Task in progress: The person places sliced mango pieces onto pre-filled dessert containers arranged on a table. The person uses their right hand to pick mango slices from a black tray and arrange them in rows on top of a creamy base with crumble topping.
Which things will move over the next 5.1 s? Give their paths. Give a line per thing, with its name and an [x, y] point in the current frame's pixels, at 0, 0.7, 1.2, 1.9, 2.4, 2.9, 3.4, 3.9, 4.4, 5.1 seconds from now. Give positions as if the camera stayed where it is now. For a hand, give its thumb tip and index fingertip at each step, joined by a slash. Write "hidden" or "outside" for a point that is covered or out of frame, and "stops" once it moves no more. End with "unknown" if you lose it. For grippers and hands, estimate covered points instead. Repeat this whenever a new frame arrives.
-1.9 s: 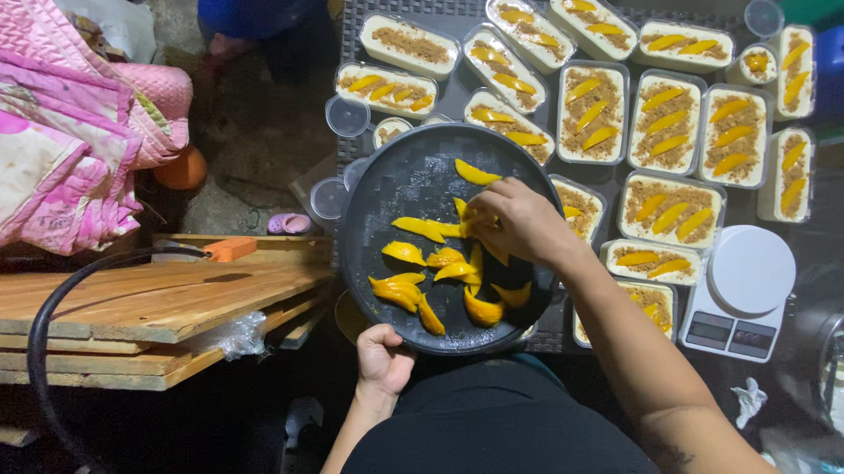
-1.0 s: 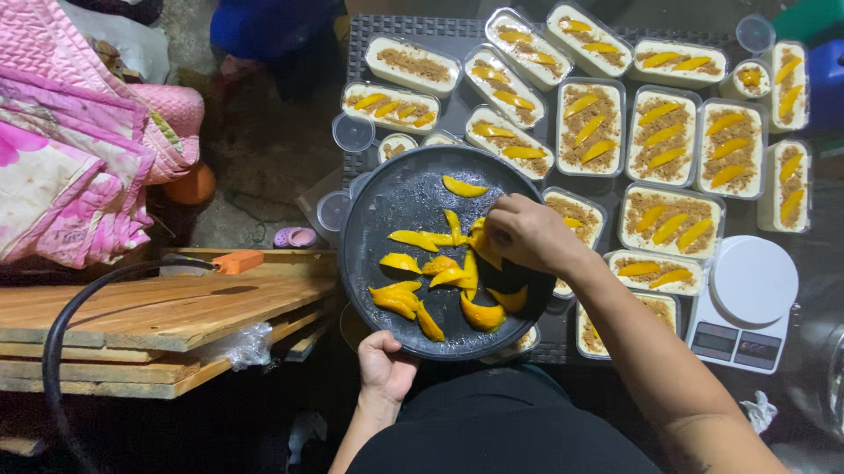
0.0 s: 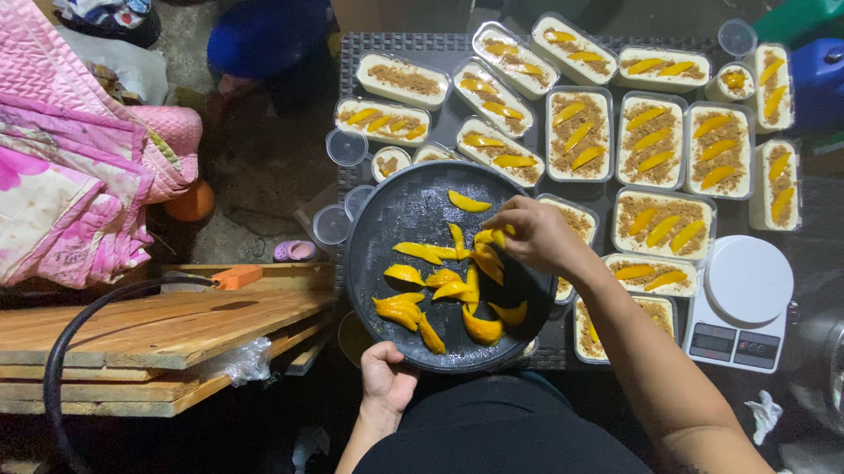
round black tray: [451, 267] [458, 247] [446, 250] [443, 251] [437, 241] [444, 246] [454, 259] [459, 263] [454, 262] [445, 258]
yellow mango slice: [500, 237] [473, 197] [400, 57] [380, 70] stops
yellow mango slice: hidden hidden hidden hidden hidden [483, 246] [493, 251] [488, 257] [507, 230] [421, 75]
left hand: [397, 352]/[408, 326] [403, 329]/[410, 312] [399, 336]/[412, 310] [394, 338]/[404, 302] [392, 334]/[401, 309] [394, 347]/[404, 316] [399, 356]/[408, 329] [401, 357]/[411, 333] [400, 348]/[410, 323] [399, 346]/[410, 319]
right hand: [503, 237]/[488, 230] [478, 202]/[472, 198] [402, 61]/[397, 55] [394, 66]/[396, 56] [458, 97]/[454, 94] [492, 261]/[497, 243] [501, 261]/[497, 244] [501, 264]/[489, 249] [512, 235]/[507, 225] [425, 84]/[426, 73]

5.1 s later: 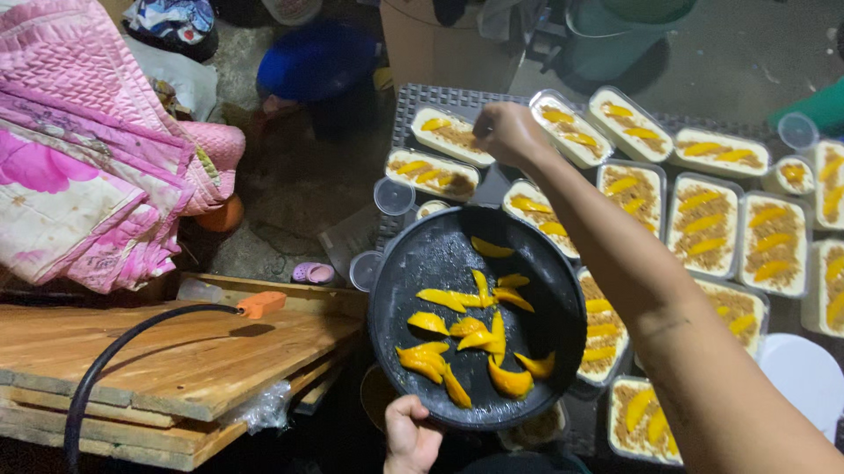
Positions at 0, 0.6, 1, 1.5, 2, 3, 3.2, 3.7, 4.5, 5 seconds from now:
round black tray: [476, 317] [473, 312] [476, 310] [479, 316] [492, 328] [468, 324] [464, 323] [466, 317] [474, 319] [487, 355]
yellow mango slice: [476, 138] [446, 130] [468, 136] stops
yellow mango slice: hidden hidden hidden [536, 312] [543, 330] [523, 154] [487, 143] [472, 148] [494, 143] [494, 143]
crescent-shaped mango slice: [492, 249] [492, 249] [492, 249] [492, 249] [492, 249] [492, 249] [492, 249] [492, 249] [492, 249] [504, 276]
left hand: [422, 406]/[435, 377] [417, 402]/[430, 368] [417, 403]/[431, 367] [417, 409]/[432, 382] [424, 414]/[434, 392] [416, 413]/[430, 379] [415, 413]/[430, 377] [412, 409]/[427, 376] [413, 415]/[427, 389] [420, 448]/[428, 426]
right hand: [476, 145]/[478, 134] [453, 137]/[458, 126] [495, 107]/[493, 104] [531, 331]/[532, 306] [548, 334]/[543, 322] [521, 158]/[526, 147] [486, 139]/[483, 133] [487, 152]/[487, 138] [529, 274]/[526, 263] [528, 316]/[520, 297]

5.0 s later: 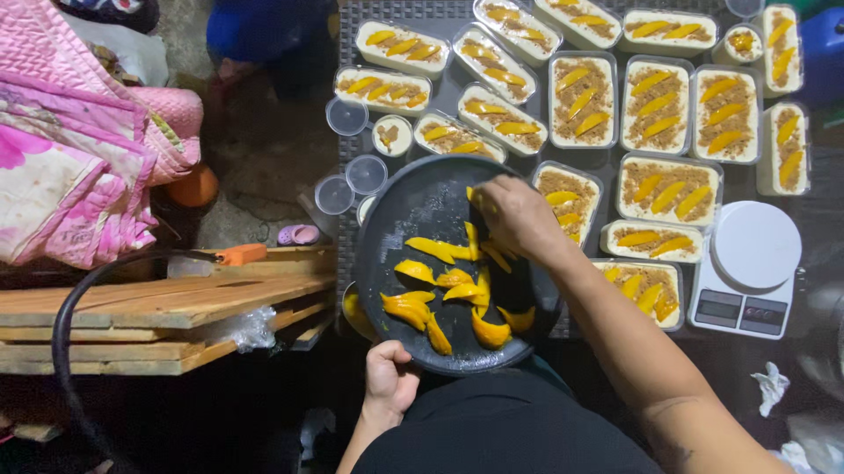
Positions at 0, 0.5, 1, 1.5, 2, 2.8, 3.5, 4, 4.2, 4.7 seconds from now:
round black tray: [458, 265] [470, 286] [453, 297] [457, 285] [463, 261] [411, 298] [428, 279] [393, 280] stops
crescent-shaped mango slice: [472, 195] [499, 234] [511, 261] [515, 279] [547, 265] hidden hidden [443, 252] stops
yellow mango slice: hidden hidden hidden hidden hidden [474, 297] [480, 273] [508, 148] [493, 150] [492, 148]
left hand: [403, 353]/[410, 334] [402, 357]/[412, 332] [379, 361]/[387, 344] [383, 350]/[394, 322] [392, 343]/[402, 317] [363, 395]/[371, 361] [374, 373]/[382, 341] [349, 378]/[351, 337] stops
right hand: [485, 213]/[475, 195] [503, 256]/[487, 232] [527, 279]/[517, 261] [541, 304]/[532, 287] [554, 287]/[555, 267] [473, 292]/[467, 273] [488, 268]/[483, 263] [514, 145]/[509, 138] [496, 143]/[490, 138] [501, 149]/[511, 126]

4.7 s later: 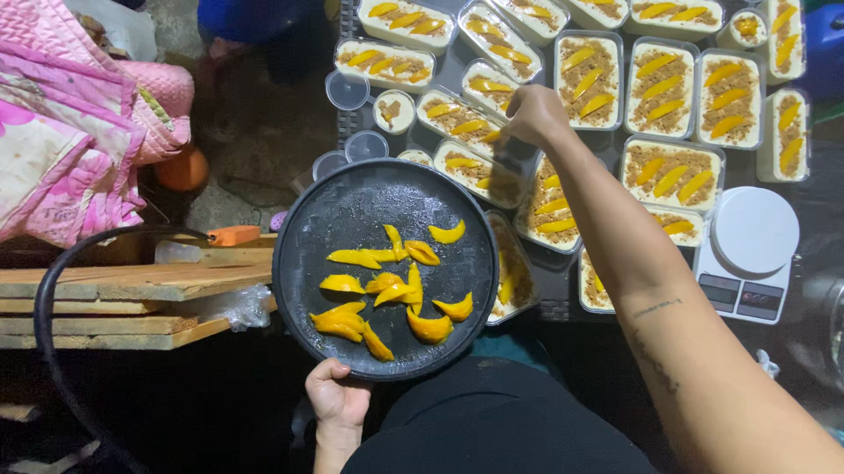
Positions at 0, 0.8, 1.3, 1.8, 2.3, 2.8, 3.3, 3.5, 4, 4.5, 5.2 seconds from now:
round black tray: [385, 270] [375, 265] [380, 266] [379, 267] [379, 267] [430, 250] [439, 258] [442, 257] [438, 244] [430, 232] [430, 231]
yellow mango slice: hidden [532, 183] [496, 175] [493, 165] [496, 177] hidden hidden hidden hidden hidden hidden
yellow mango slice: [422, 252] [422, 252] [422, 252] [422, 252] [422, 252] [467, 245] [476, 251] [493, 238] [564, 120] [538, 113] [544, 93]
left hand: [342, 367]/[347, 326] [332, 365]/[338, 324] [336, 367]/[342, 326] [335, 366]/[340, 327] [335, 366]/[341, 325] [372, 342]/[382, 317] [381, 344]/[387, 323] [385, 341]/[392, 319] [396, 331]/[399, 300] [403, 325]/[399, 291] [402, 323]/[401, 290]
right hand: [503, 138]/[513, 114] [534, 179]/[532, 170] [497, 160]/[493, 148] [486, 161]/[494, 150] [527, 153]/[525, 145] [469, 255]/[467, 236] [474, 255]/[475, 247] [493, 241]/[490, 233] [558, 130]/[560, 121] [537, 118]/[544, 110] [543, 105]/[543, 96]

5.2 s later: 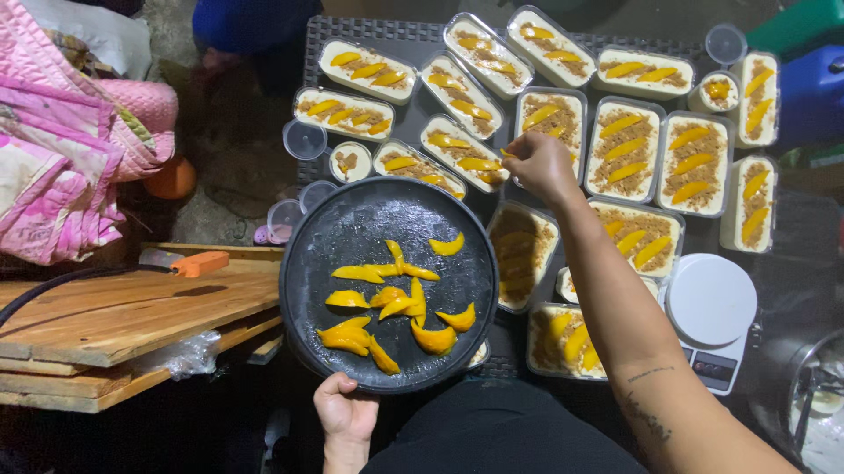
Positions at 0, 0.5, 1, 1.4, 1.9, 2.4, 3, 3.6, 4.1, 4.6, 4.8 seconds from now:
round black tray: [389, 284] [391, 284] [400, 282] [395, 285] [396, 283] [417, 265] [432, 284] [442, 260] [450, 266] [440, 273] [431, 273]
crescent-shaped mango slice: [447, 248] [447, 248] [447, 248] [447, 248] [447, 248] [447, 248] [481, 269] [483, 241] [482, 250] [480, 258] [480, 258]
yellow mango slice: [506, 155] [483, 141] [489, 142] [441, 146] [458, 152] [447, 156] stops
yellow mango slice: [396, 254] [396, 254] [396, 254] [396, 254] [396, 254] [396, 254] [396, 254] [396, 254] [451, 247] [491, 216] [531, 152]
left hand: [349, 382]/[355, 343] [353, 381]/[358, 342] [358, 375]/[364, 338] [354, 378]/[361, 341] [353, 377]/[362, 340] [366, 359]/[377, 328] [382, 374]/[392, 342] [390, 356]/[400, 326] [404, 362]/[402, 347] [396, 361]/[407, 340] [386, 361]/[393, 342]
right hand: [509, 162]/[511, 152] [490, 139]/[476, 131] [491, 141]/[486, 135] [449, 145]/[448, 140] [483, 148]/[474, 139] [488, 241]/[478, 223] [495, 295]/[484, 271] [487, 276]/[490, 259] [452, 254]/[454, 235] [492, 210]/[489, 200] [529, 151]/[524, 139]

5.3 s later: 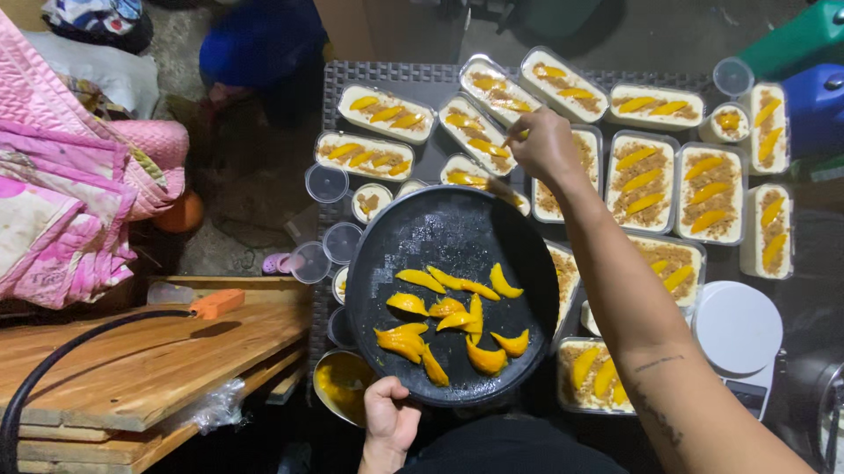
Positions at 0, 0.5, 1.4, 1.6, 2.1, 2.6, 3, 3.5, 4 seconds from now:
round black tray: [451, 296] [442, 293] [442, 296] [444, 296] [443, 296] [455, 290] [474, 287] [474, 295] [473, 287]
yellow mango slice: [517, 136] [493, 149] [495, 160] [494, 159] [494, 164] [496, 172] stops
left hand: [401, 385]/[405, 372] [394, 384]/[399, 361] [392, 388]/[399, 361] [394, 386]/[399, 363] [394, 385]/[402, 358] [401, 384]/[410, 359] [418, 381]/[430, 365] [421, 379]/[433, 354] [418, 373]/[426, 352]
right hand: [515, 139]/[511, 134] [499, 145]/[492, 138] [521, 163]/[503, 158] [519, 165]/[502, 158] [522, 172]/[505, 157] [513, 246]/[498, 236] [497, 294]/[502, 291] [517, 303]/[509, 302] [525, 310]/[515, 300]

